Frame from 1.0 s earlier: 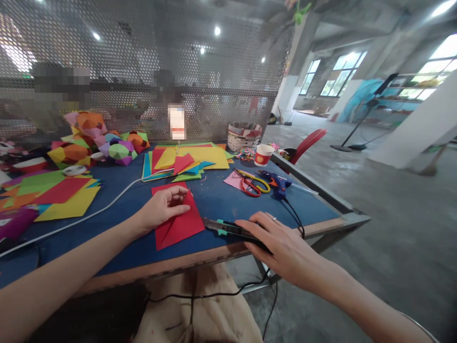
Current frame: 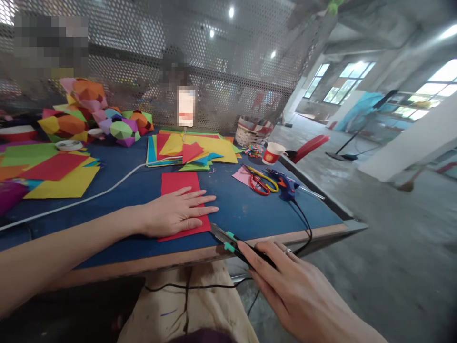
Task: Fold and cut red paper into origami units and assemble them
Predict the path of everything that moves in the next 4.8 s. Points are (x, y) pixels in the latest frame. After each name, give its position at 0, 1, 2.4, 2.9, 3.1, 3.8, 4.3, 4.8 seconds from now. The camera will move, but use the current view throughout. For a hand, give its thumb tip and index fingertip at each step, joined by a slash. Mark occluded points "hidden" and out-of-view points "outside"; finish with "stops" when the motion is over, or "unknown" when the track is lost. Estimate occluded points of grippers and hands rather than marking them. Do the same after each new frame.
small red paper offcut: hidden hidden hidden hidden hidden (196, 205) (190, 145) (195, 148)
black and green utility knife: (243, 251) (227, 253) (203, 255) (194, 263) (216, 239) (249, 190) stops
right hand: (258, 269)/(239, 245) (243, 269)/(222, 247) (224, 271)/(200, 253) (213, 275)/(189, 259) (239, 251)/(216, 231) (253, 198)/(251, 185) (254, 197)/(251, 185) (259, 196)/(254, 186)

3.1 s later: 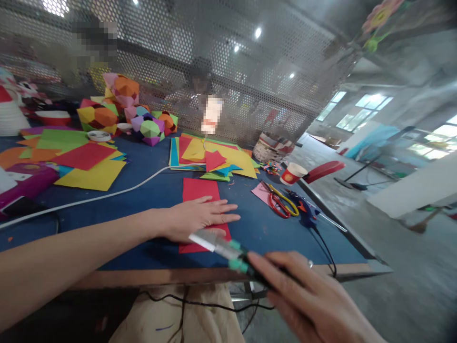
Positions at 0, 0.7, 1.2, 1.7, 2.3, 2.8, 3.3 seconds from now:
large red paper sheet: (204, 212) (204, 212) (204, 212) (204, 212) (197, 222) (221, 192) (212, 179)
small red paper offcut: hidden (224, 219) (217, 152) (222, 157) stops
black and green utility knife: (246, 262) (271, 208) (270, 207) (273, 207) hidden hidden hidden
left hand: (224, 235)/(241, 219) (229, 231)/(209, 227) (224, 148)/(219, 150) (212, 192)/(210, 181) (201, 185)/(200, 180) (202, 175)/(194, 171) (189, 157)/(189, 158)
right hand: (273, 281)/(248, 253) (276, 218)/(273, 204) (277, 217)/(274, 204) (282, 217)/(276, 205) (255, 200)/(248, 187) (247, 158)/(225, 172) (229, 178)/(224, 176)

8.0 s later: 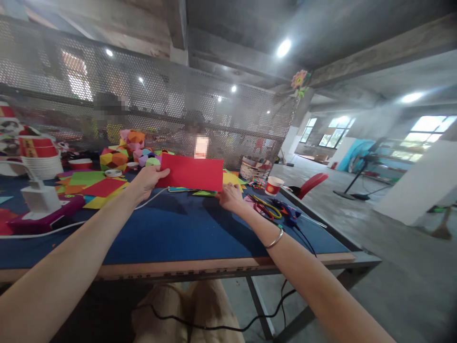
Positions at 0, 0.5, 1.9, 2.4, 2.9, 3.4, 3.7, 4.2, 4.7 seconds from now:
large red paper sheet: (191, 173) hidden (193, 182) (195, 183) (191, 174) (202, 178) (205, 193) (201, 206) (195, 203)
right hand: (216, 197)/(218, 190) (219, 207)/(220, 201) (221, 194)/(218, 167) (230, 201)/(232, 176) (213, 190)/(212, 193) (225, 174)/(222, 175) (215, 183)/(213, 184) (219, 178)/(216, 181) (216, 224)/(204, 209)

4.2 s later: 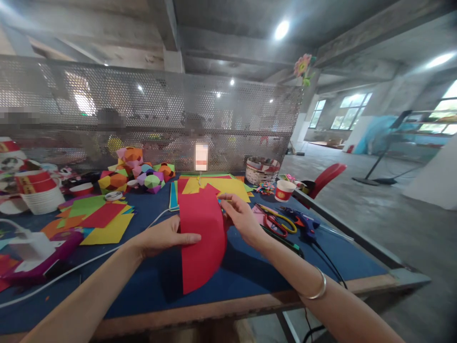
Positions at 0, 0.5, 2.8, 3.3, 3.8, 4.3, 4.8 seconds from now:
large red paper sheet: (202, 235) (193, 236) (187, 261) stops
right hand: (220, 199)/(218, 200) (219, 262)/(203, 247) (215, 257)/(221, 267) (217, 251)/(221, 265) (215, 252)/(220, 266) (210, 263)/(219, 251) (235, 266)/(237, 242)

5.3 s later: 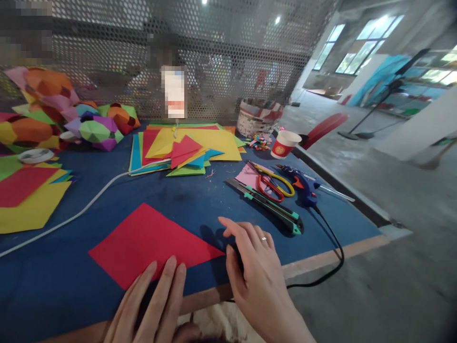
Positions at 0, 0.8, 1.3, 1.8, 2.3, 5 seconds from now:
large red paper sheet: (150, 245) (154, 245) (154, 245) (152, 247) (147, 250) outside
red and yellow scissors: (271, 182) (271, 182) (271, 182) (271, 182) (271, 182) (264, 175)
right hand: (235, 247)/(220, 222) outside/(159, 272) (158, 342)/(163, 273) (227, 290)/(219, 258) (209, 303)/(200, 272) (257, 181)/(260, 174)

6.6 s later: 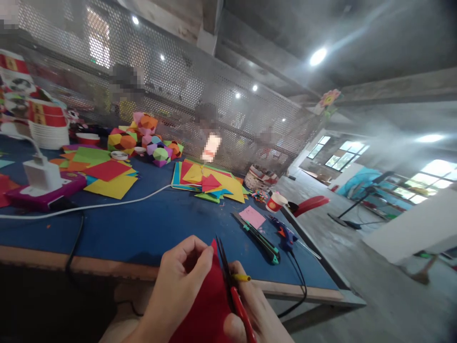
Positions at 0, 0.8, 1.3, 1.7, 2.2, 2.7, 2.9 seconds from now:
large red paper sheet: (207, 303) (202, 300) (203, 300) (204, 301) (206, 302) (200, 301) (195, 297)
red and yellow scissors: (232, 286) (224, 283) (226, 283) (227, 284) (233, 280) (263, 216) (259, 216)
left hand: (216, 246)/(209, 267) (211, 244)/(205, 266) (213, 247)/(204, 269) (213, 248)/(207, 269) (215, 248)/(207, 269) (209, 241)/(204, 259) (204, 238)/(199, 254)
right hand: (222, 324)/(216, 279) (216, 314)/(214, 287) (215, 311)/(218, 292) (217, 310)/(218, 292) (211, 287)/(224, 288) (260, 213)/(263, 209) (256, 213)/(260, 208)

